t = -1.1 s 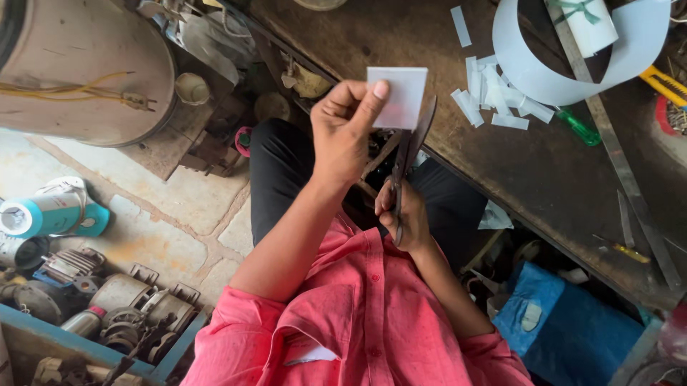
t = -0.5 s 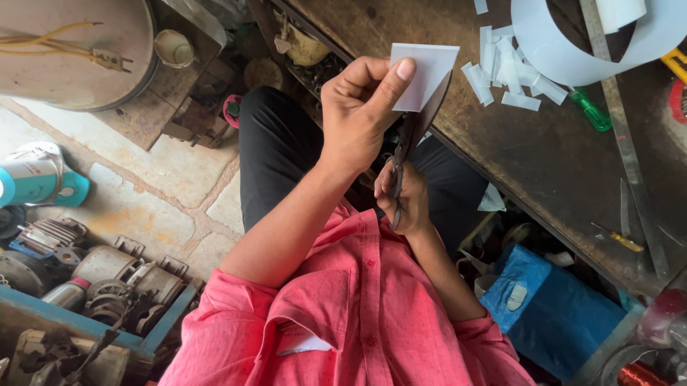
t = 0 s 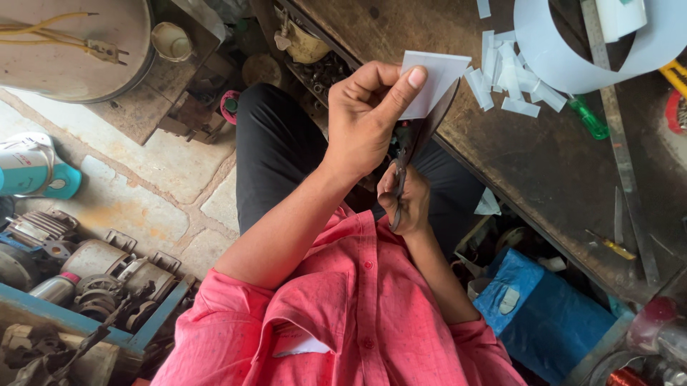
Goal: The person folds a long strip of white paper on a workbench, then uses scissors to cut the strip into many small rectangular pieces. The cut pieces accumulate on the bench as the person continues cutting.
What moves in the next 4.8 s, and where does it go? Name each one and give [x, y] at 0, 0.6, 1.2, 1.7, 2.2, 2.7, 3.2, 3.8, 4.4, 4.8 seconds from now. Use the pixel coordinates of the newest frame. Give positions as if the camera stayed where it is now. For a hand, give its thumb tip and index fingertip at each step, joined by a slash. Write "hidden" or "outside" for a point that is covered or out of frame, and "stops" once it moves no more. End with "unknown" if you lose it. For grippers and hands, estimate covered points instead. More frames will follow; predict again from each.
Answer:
large dark metal scissors: [409, 148] [414, 148] [421, 161] [422, 151] [444, 116] [443, 116] [444, 117] [409, 122] [410, 142] [408, 139]
folded white paper: [432, 83] [439, 85] [442, 124] [440, 115] [453, 90] [450, 89] [431, 77] [428, 55] [428, 72] [421, 78]
left hand: [415, 77]/[417, 81] [422, 80]/[423, 85] [432, 119]/[434, 120] [433, 113]/[433, 114] [452, 80]/[448, 85] [451, 78]/[444, 81] [431, 57]/[429, 63] [411, 48]/[415, 46] [412, 61]/[413, 66] [407, 62]/[405, 78]
right hand: [381, 200]/[390, 187] [377, 188]/[389, 188] [388, 200]/[391, 186] [388, 189]/[390, 184] [420, 149]/[412, 150] [419, 147]/[409, 151] [419, 161]/[409, 151] [385, 176]/[386, 168] [392, 199]/[393, 184] [387, 196]/[393, 185]

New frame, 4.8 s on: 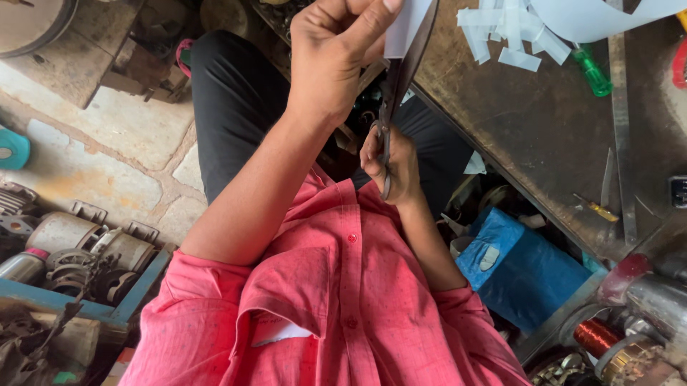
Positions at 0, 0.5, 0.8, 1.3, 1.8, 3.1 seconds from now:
large dark metal scissors: [390, 99] [401, 108] [400, 108] [406, 123] [405, 127] [513, 135]
folded white paper: [406, 24] [429, 23] [425, 35] [447, 81] [443, 85] hidden
left hand: [388, 1]/[385, 23] [411, 17]/[410, 18] [414, 23]/[416, 22] [430, 76]/[432, 74] [440, 80]/[439, 78] [497, 13]/outside
right hand: [367, 167]/[374, 151] [371, 165]/[383, 154] [369, 161]/[380, 154] [377, 177]/[381, 147] [372, 169]/[379, 157] [473, 177]/[495, 186]

